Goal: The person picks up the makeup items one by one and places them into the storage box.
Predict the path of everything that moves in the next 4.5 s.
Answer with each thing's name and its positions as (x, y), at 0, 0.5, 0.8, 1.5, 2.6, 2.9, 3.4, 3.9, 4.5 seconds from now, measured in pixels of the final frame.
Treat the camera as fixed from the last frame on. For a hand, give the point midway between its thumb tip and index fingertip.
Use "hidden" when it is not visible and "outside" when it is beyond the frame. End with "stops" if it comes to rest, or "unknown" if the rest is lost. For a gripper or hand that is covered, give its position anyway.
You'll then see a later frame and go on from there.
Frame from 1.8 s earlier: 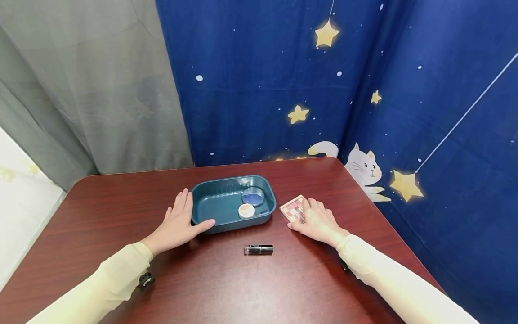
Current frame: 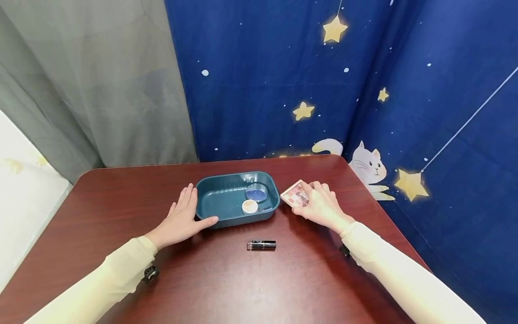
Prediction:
square eyeshadow palette: (297, 194) (289, 184) (281, 181) (262, 179) (230, 188) (222, 192) (218, 198) (217, 204) (219, 205)
right hand: (293, 194) (284, 185) (275, 183) (256, 181) (223, 190) (215, 195) (210, 201) (208, 206) (210, 207)

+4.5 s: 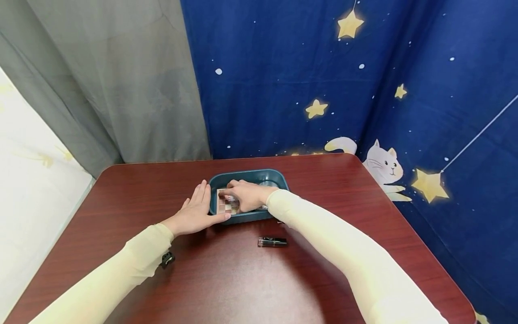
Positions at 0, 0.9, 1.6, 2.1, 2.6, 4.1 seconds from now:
right hand: (222, 204) (224, 203) (229, 192) (238, 191) (245, 198) (267, 238)

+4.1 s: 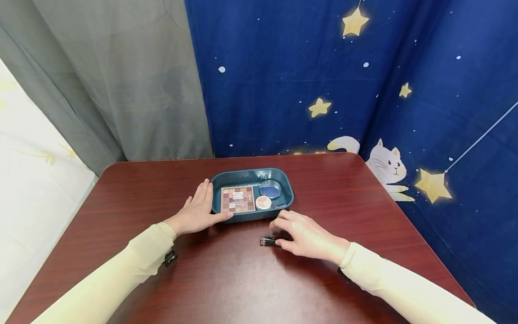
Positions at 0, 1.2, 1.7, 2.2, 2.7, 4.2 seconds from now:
black lipstick tube: (274, 240) (274, 242) (273, 234) (270, 223) (263, 204) (241, 197)
right hand: (269, 237) (271, 244) (268, 237) (265, 225) (257, 207) (237, 198)

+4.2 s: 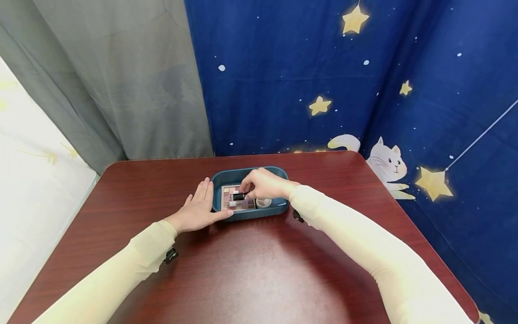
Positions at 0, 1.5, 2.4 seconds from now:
right hand: (238, 197) (231, 210) (230, 210)

